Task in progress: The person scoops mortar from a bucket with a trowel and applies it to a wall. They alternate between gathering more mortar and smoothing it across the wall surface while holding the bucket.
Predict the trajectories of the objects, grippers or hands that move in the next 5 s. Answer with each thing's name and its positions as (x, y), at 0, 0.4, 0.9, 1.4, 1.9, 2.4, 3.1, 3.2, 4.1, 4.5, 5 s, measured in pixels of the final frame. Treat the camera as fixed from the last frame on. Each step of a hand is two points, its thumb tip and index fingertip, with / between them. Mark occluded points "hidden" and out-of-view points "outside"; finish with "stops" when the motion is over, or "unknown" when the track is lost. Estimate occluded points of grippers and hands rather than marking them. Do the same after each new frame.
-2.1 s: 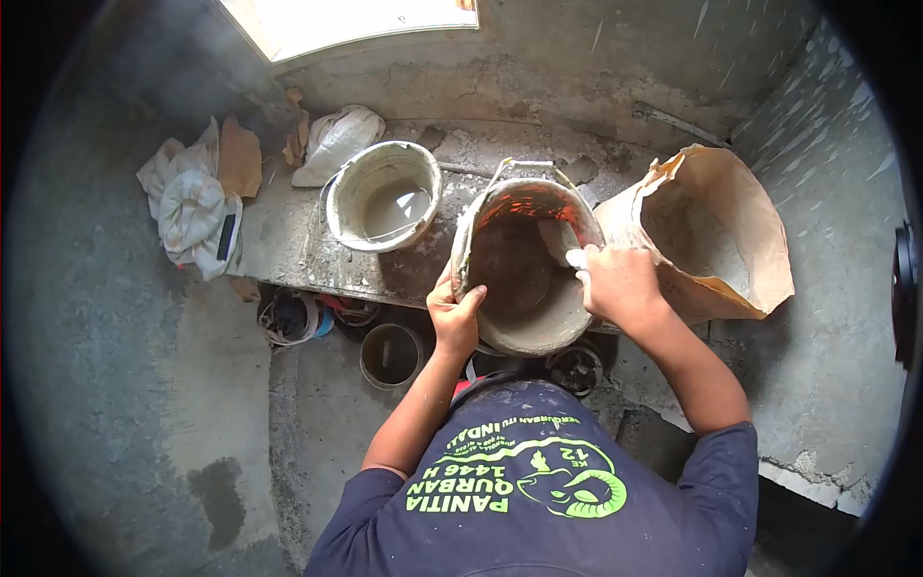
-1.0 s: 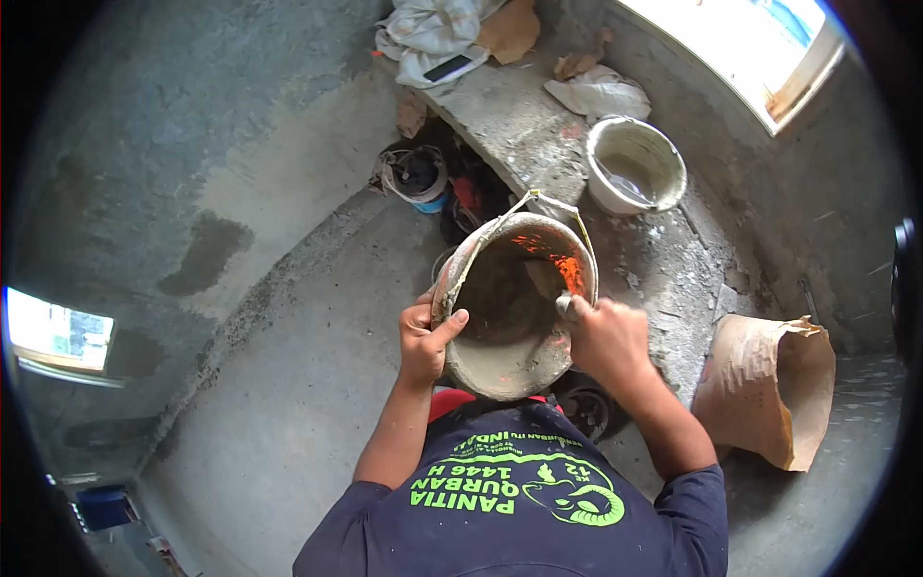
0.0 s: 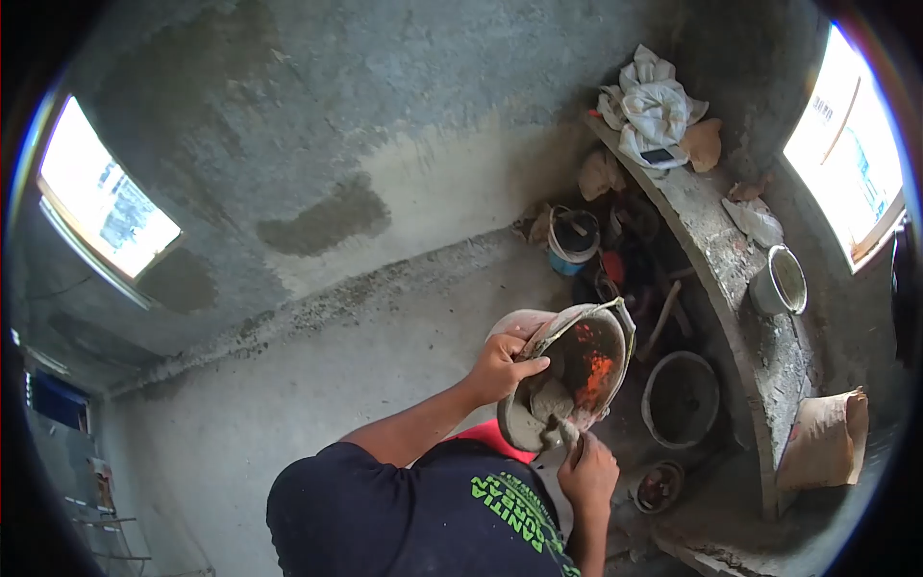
mortar-coated orange bucket: (565, 369) (450, 382) (291, 296) (226, 310) (193, 320) (166, 306) (186, 273) (190, 262) (191, 225) (185, 232) (184, 236)
pointed metal trowel: (557, 413) (476, 419) (334, 342) (270, 337) (218, 338) (184, 303) (205, 270) (212, 260) (214, 227) (211, 231) (226, 243)
left hand: (545, 361)/(535, 371) (428, 367)/(444, 350) (286, 300)/(292, 298) (213, 306)/(218, 299) (179, 325)/(181, 327) (156, 315)/(158, 312) (172, 284)/(173, 273) (177, 275)/(179, 267) (179, 236)/(181, 233) (174, 242)/(177, 237) (175, 243)/(177, 243)
right hand: (571, 447)/(582, 432) (482, 457)/(499, 442) (330, 365)/(343, 343) (270, 344)/(279, 331) (225, 359)/(227, 350) (186, 310)/(191, 304) (207, 279)/(213, 273) (215, 271)/(221, 266) (223, 231)/(224, 224) (223, 234)/(217, 228) (231, 254)/(236, 244)

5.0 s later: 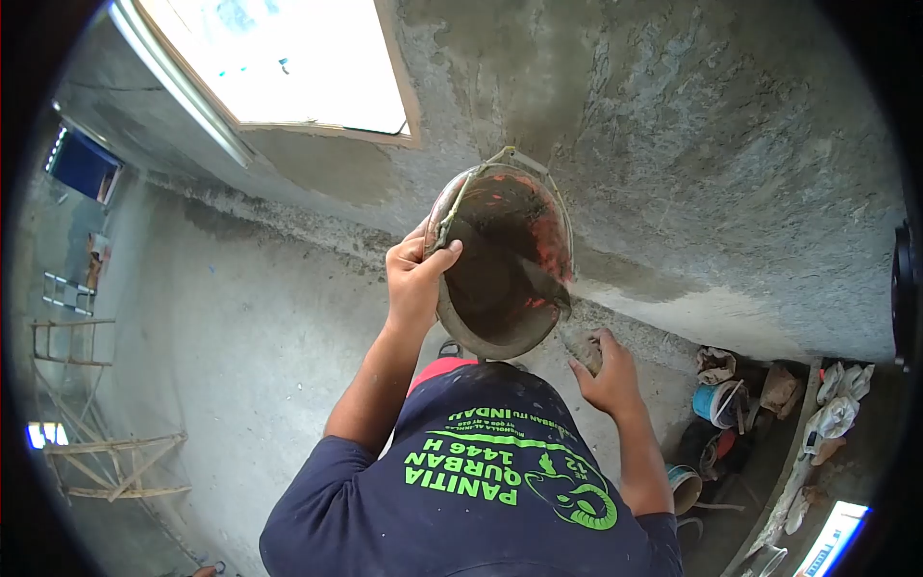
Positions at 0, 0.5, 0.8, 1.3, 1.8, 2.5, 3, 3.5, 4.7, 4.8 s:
mortar-coated orange bucket: (499, 260) (486, 233) (454, 227) (461, 226) (442, 225) (483, 250) (509, 265) (483, 260) (416, 285) (420, 285)
pointed metal trowel: (557, 306) (544, 309) (565, 338) (570, 295) (550, 366) (582, 313) (564, 347) (667, 267) (663, 94) (631, 134)
left hand: (457, 248)/(460, 250) (425, 221)/(427, 195) (393, 214)/(389, 188) (401, 225)/(397, 189) (382, 232)/(374, 197) (446, 253)/(451, 254) (475, 235)/(484, 220) (431, 252)/(427, 221) (367, 288)/(374, 277) (368, 290)/(374, 278)
right hand: (574, 361)/(585, 339) (567, 365)/(579, 338) (573, 385)/(585, 363) (604, 342)/(593, 349) (575, 392)/(578, 402) (637, 335)/(634, 311) (618, 348)/(608, 367) (675, 323)/(631, 319) (676, 162)/(691, 130) (647, 200)/(654, 167)

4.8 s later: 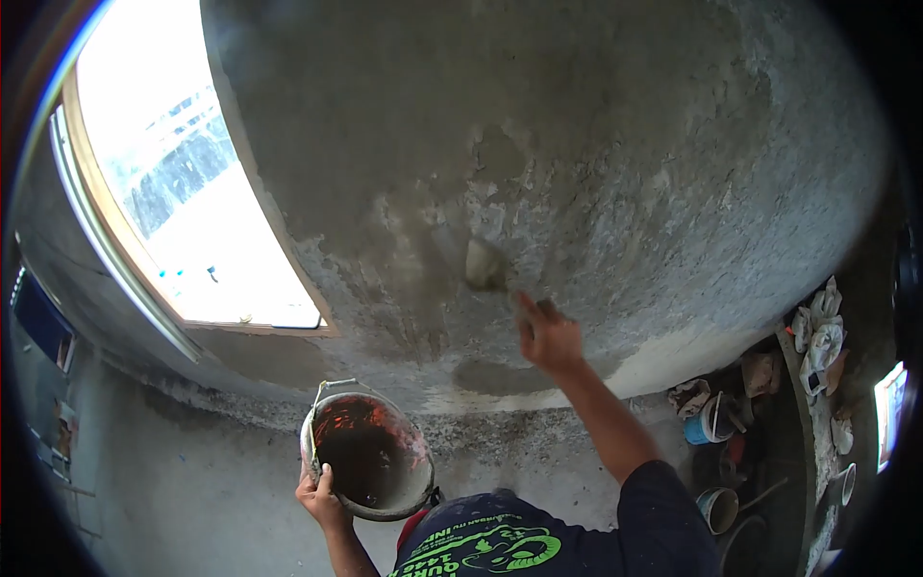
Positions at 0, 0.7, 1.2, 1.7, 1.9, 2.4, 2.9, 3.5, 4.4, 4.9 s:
mortar-coated orange bucket: (366, 454) (369, 454) (374, 458) (376, 456) (373, 454) (404, 438) (382, 447) (382, 445) (401, 432) (397, 427)
pointed metal trowel: (492, 274) (534, 320) (501, 293) (525, 336) (542, 448) (557, 234) (514, 300) (495, 389) (479, 452) (473, 466)
left hand: (326, 467)/(328, 457) (330, 465)/(336, 461) (336, 472)/(336, 459) (336, 472)/(331, 454) (334, 472)/(323, 449) (360, 452)/(353, 429) (346, 456)/(337, 433) (343, 457)/(326, 431) (373, 441)/(371, 445) (369, 430)/(367, 434)
right hand: (525, 321)/(519, 292) (546, 366)/(556, 340) (534, 338)/(527, 309) (537, 386)/(545, 358) (548, 469)/(557, 450) (568, 310)/(581, 280) (541, 341)/(540, 314) (518, 421)/(526, 391) (505, 446)/(519, 441) (526, 447)/(530, 462)

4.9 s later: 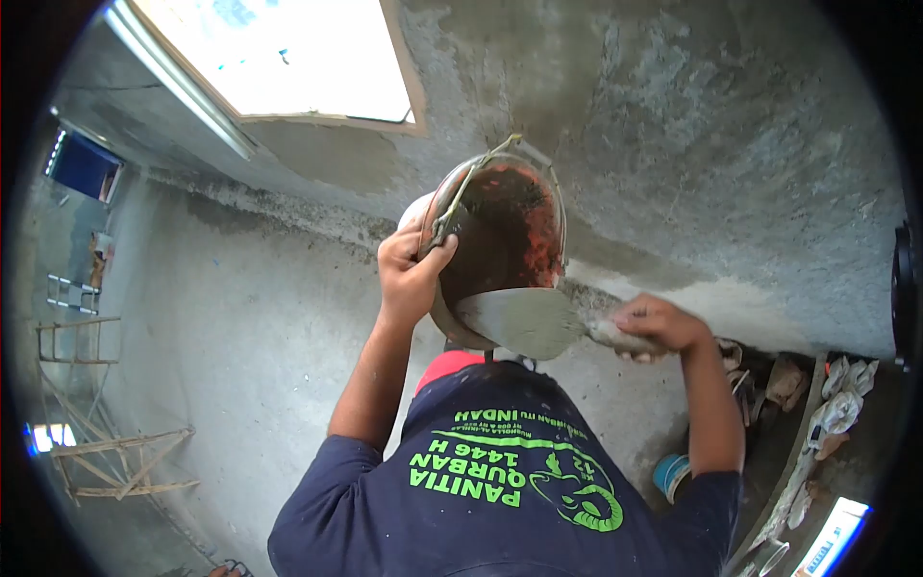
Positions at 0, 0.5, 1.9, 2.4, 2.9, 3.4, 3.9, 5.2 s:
mortar-coated orange bucket: (487, 248) (451, 265) (420, 286) (415, 287) (407, 297) (434, 281) (471, 276) (432, 266)
pointed metal trowel: (549, 325) (698, 189) (722, 118) (717, 90) (595, 301) (519, 322) (552, 313) (640, 254)
left hand: (451, 242)/(447, 247) (410, 265)/(412, 249) (374, 295)/(379, 285) (368, 299)/(372, 288) (362, 309)/(363, 291) (390, 291)/(393, 280) (439, 289)/(433, 292) (378, 269)/(372, 243)
right hand: (616, 325)/(609, 343) (702, 256)/(700, 223) (716, 182)/(736, 163) (719, 171)/(739, 151) (591, 337)/(600, 333) (564, 349)/(572, 324) (598, 323)/(614, 316) (676, 311)/(638, 308)

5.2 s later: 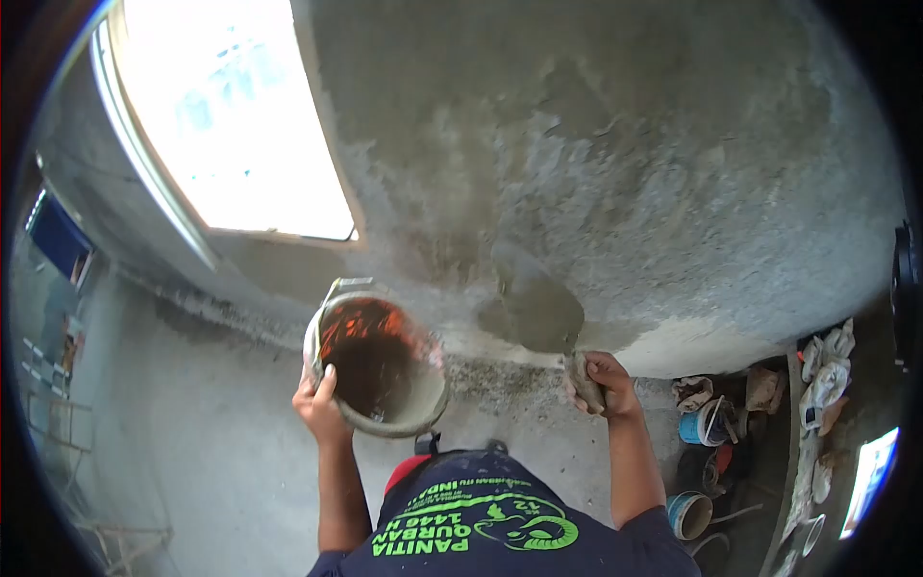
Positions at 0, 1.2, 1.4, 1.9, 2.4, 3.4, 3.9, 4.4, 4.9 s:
mortar-coated orange bucket: (376, 364) (372, 383) (378, 378) (395, 376) (407, 356) (364, 309) (389, 306) stops
pointed metal trowel: (551, 323) (606, 180) (562, 263) (499, 417) (447, 394) (383, 338) (409, 349) (443, 314) (528, 250)
left hand: (332, 369)/(325, 347) (326, 390)/(320, 373) (332, 387)/(325, 369) (359, 395)/(363, 395) (375, 369)/(367, 378) (327, 314)/(326, 314) (346, 310)/(350, 305) (332, 302)/(337, 293) (334, 301)/(336, 277)
right hand: (593, 362)/(562, 369) (617, 236)/(628, 216) (580, 307)/(588, 289) (534, 418)/(530, 404) (473, 389)/(485, 385) (395, 342)/(399, 343) (424, 349)/(434, 350) (486, 331)/(476, 351) (534, 284)/(535, 267)

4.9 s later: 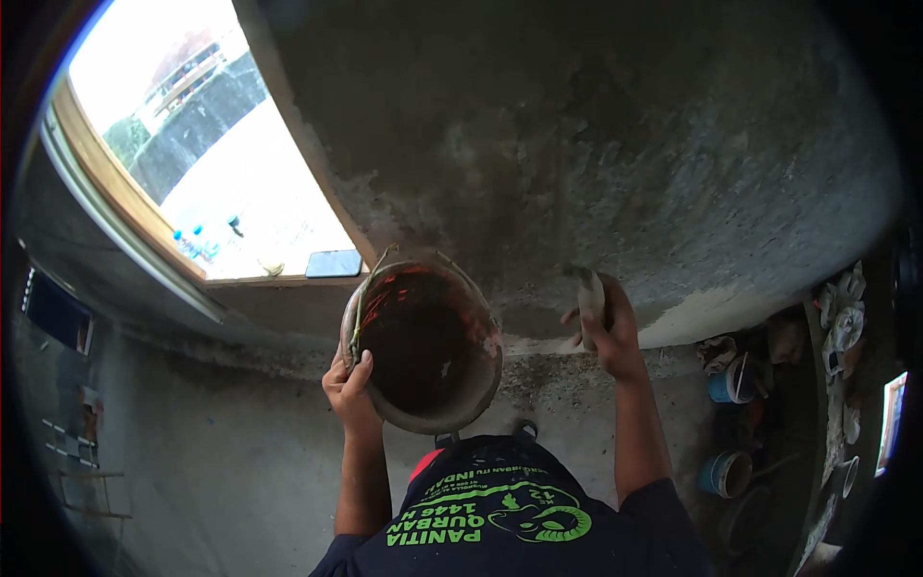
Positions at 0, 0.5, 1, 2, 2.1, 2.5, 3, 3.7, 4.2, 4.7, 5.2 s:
mortar-coated orange bucket: (421, 348) (412, 363) (406, 365) (401, 359) (398, 359) (406, 361) (429, 356) (384, 347) (331, 376) (298, 401) (295, 405)
pointed metal trowel: (571, 268) (559, 250) (534, 247) (467, 376) (458, 376) (448, 378) (447, 388) (501, 333) (435, 266) (429, 240) (427, 219)
left hand: (368, 357)/(363, 329) (359, 378)/(359, 357) (357, 381)/(363, 381) (368, 383)/(369, 383) (366, 381)/(362, 387) (375, 379)/(368, 385) (389, 370)/(384, 373) (334, 363)/(332, 341) (289, 395)/(285, 371) (260, 419)/(256, 397) (260, 422)/(264, 413)
right hand: (585, 307)/(579, 283) (576, 299)/(584, 272) (563, 296)/(566, 268) (511, 378)/(505, 357) (488, 376)/(481, 360) (469, 384)/(464, 375) (488, 383)/(488, 390) (546, 349)/(523, 365) (464, 326)/(455, 297) (435, 287)/(441, 263) (442, 272)/(444, 247)

